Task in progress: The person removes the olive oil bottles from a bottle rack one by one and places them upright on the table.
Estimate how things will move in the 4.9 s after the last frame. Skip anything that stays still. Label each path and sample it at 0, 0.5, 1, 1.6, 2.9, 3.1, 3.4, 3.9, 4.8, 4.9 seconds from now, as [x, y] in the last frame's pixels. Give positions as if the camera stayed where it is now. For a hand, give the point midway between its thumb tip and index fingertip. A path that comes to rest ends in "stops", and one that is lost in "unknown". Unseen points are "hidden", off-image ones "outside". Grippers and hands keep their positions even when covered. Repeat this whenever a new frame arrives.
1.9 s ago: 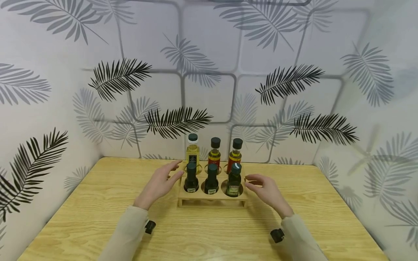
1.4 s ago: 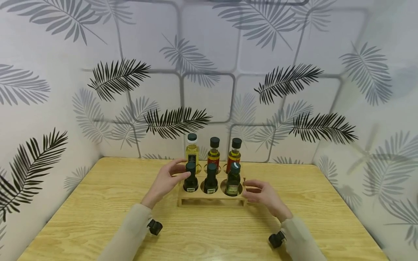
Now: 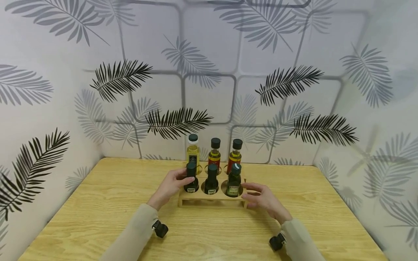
small dark olive oil bottle with white label: [191, 179] [191, 176] [190, 174] [177, 164] [163, 164] stops
left hand: [197, 170] [197, 165] [194, 160] [180, 153] [168, 152] [167, 151] [169, 152] [169, 154] [166, 154] [165, 153]

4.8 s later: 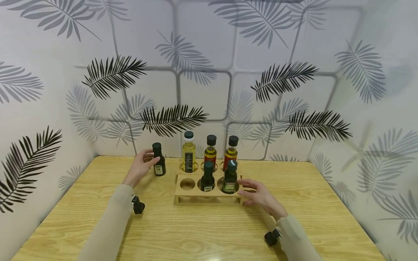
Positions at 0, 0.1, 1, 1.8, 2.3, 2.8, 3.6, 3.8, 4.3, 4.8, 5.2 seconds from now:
left hand: [162, 151] [161, 151] [164, 153] [188, 161] [198, 166] [208, 167] [213, 170] [213, 171] [213, 171] [212, 170] [209, 165]

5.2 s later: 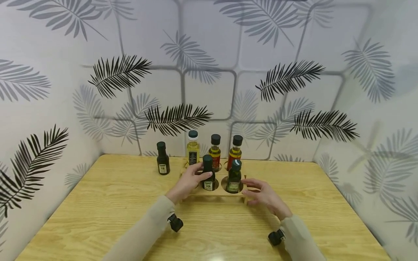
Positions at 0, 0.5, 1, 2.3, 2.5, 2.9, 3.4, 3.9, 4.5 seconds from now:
small dark olive oil bottle with white label: [208, 173] [204, 168] [191, 167] [164, 167] [162, 168] [155, 167] [149, 167] [147, 165] [147, 161]
left hand: [213, 164] [208, 159] [196, 157] [171, 156] [168, 156] [161, 155] [156, 155] stops

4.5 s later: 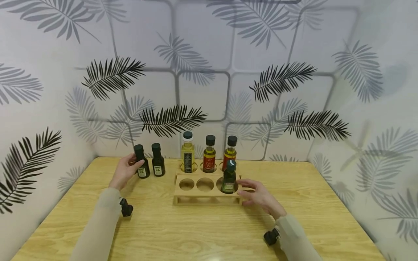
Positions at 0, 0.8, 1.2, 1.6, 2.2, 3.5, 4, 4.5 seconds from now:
left hand: [149, 155] [148, 153] [147, 153] [145, 153] [152, 154] [193, 168] [200, 168] [207, 169]

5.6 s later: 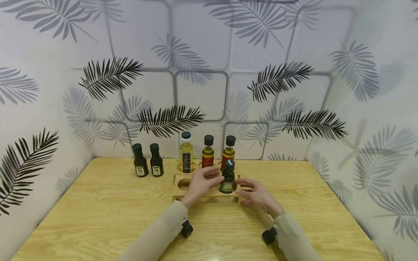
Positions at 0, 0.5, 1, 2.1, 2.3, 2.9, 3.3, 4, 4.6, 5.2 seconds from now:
green olive oil bottle with green label: [228, 178] [228, 178] [227, 177] [225, 170] [223, 170] [208, 167] [195, 168] [176, 169] [162, 170] [151, 173]
left hand: [222, 169] [230, 169] [230, 170] [227, 161] [225, 160] [210, 158] [196, 158] [179, 159] [167, 161] [154, 163]

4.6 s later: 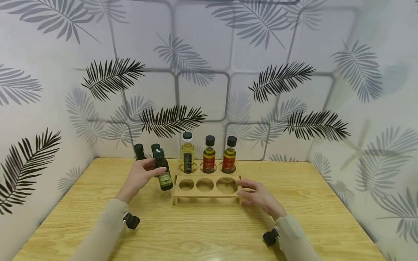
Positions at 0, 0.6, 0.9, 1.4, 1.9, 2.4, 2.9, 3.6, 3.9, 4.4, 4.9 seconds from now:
green olive oil bottle with green label: [163, 170] [152, 173] [144, 173] [134, 172] [130, 171] [129, 170] [125, 165] [123, 163] stops
left hand: [168, 161] [156, 163] [149, 163] [141, 162] [136, 160] [133, 157] [131, 153] [130, 150] [130, 150] [129, 150] [123, 148]

